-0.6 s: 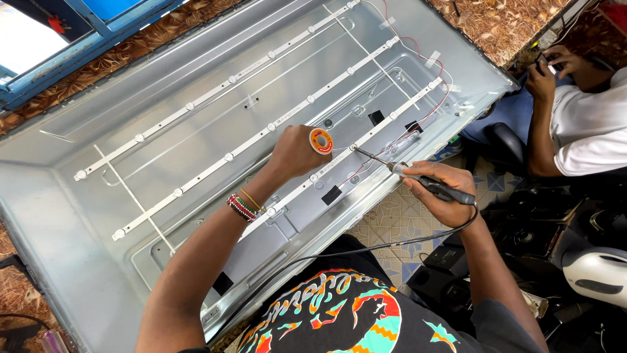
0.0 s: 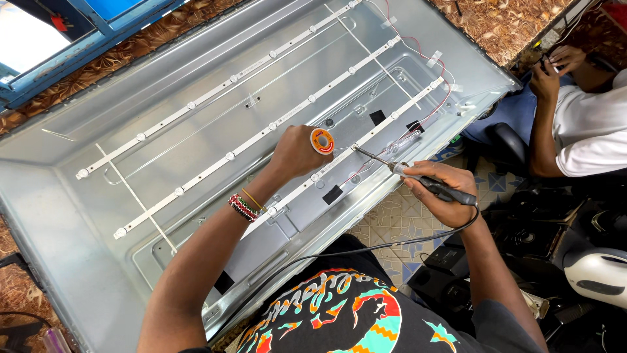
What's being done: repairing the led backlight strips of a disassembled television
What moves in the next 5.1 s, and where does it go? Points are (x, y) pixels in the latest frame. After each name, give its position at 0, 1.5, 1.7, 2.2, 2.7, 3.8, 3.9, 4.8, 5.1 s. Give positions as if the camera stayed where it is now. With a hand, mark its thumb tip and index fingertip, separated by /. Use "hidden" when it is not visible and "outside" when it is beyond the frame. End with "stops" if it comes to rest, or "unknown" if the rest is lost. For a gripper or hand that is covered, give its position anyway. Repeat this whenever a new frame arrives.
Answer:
solder wire spool with orange label: (321, 141) (317, 138) (319, 139) (321, 139) (322, 139) (296, 136) stops
left hand: (336, 153)/(324, 144) (333, 150)/(321, 144) (333, 151)/(322, 145) (334, 151)/(323, 144) (334, 151)/(324, 143) (299, 150)/(295, 126) stops

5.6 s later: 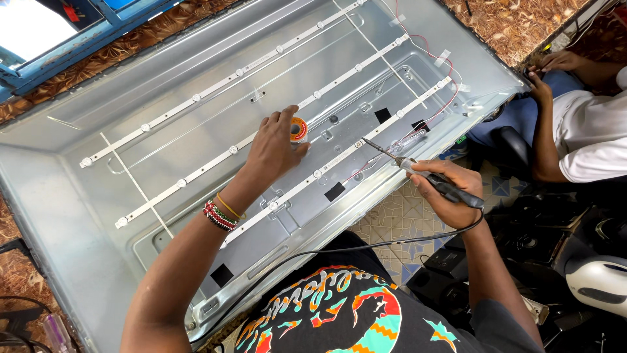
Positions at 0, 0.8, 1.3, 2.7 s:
soldering iron with black handle: (423, 174) (220, 321) outside hidden
left hand: (305, 148)/(294, 110) outside/(303, 348) outside outside
right hand: (413, 176)/(414, 167) (316, 282)/(275, 254) (254, 346)/(243, 344) (232, 343)/(224, 328)

